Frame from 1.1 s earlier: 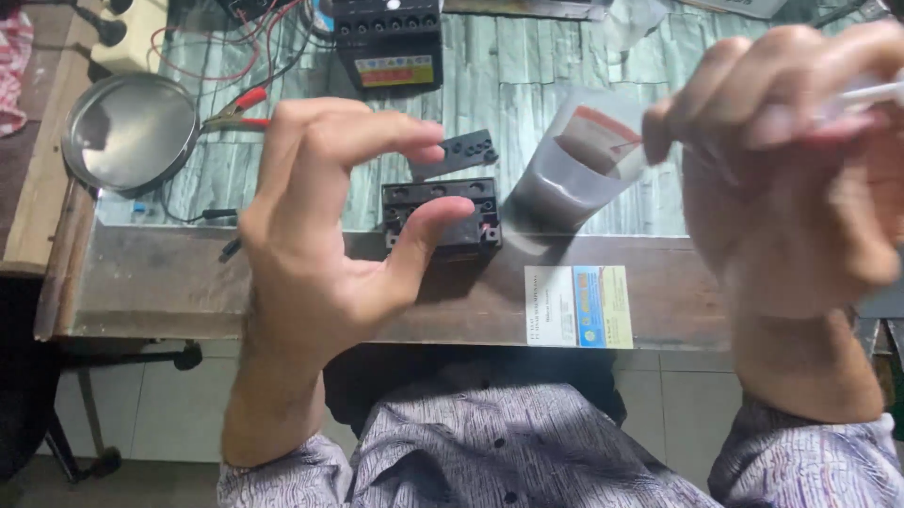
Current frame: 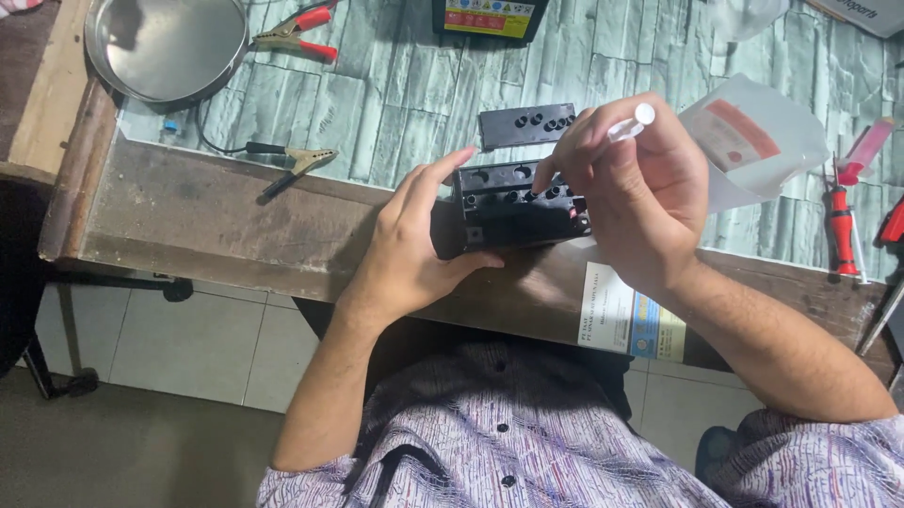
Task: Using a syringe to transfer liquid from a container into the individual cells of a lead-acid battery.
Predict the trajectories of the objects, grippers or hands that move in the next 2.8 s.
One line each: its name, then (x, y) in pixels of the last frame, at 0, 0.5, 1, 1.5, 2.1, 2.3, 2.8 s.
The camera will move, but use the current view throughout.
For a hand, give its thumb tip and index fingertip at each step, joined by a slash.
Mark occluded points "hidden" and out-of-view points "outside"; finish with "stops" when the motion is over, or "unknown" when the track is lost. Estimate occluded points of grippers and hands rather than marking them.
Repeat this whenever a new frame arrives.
clear plastic syringe with white plunger: (600, 145) (584, 148) (567, 185) (551, 186) (550, 159) (549, 169) (561, 161)
left hand: (505, 262)/(466, 149) (576, 190)/(590, 105) (592, 139)/(615, 136) (565, 142)/(580, 144) (569, 90)/(562, 112) (569, 137)/(550, 165) (588, 119)/(587, 133)
right hand: (618, 144)/(589, 154) (587, 155)/(560, 158) (571, 166)/(556, 167) (552, 169)/(543, 175) (542, 167)/(531, 175) (546, 167)/(551, 186) (551, 166)/(563, 187)

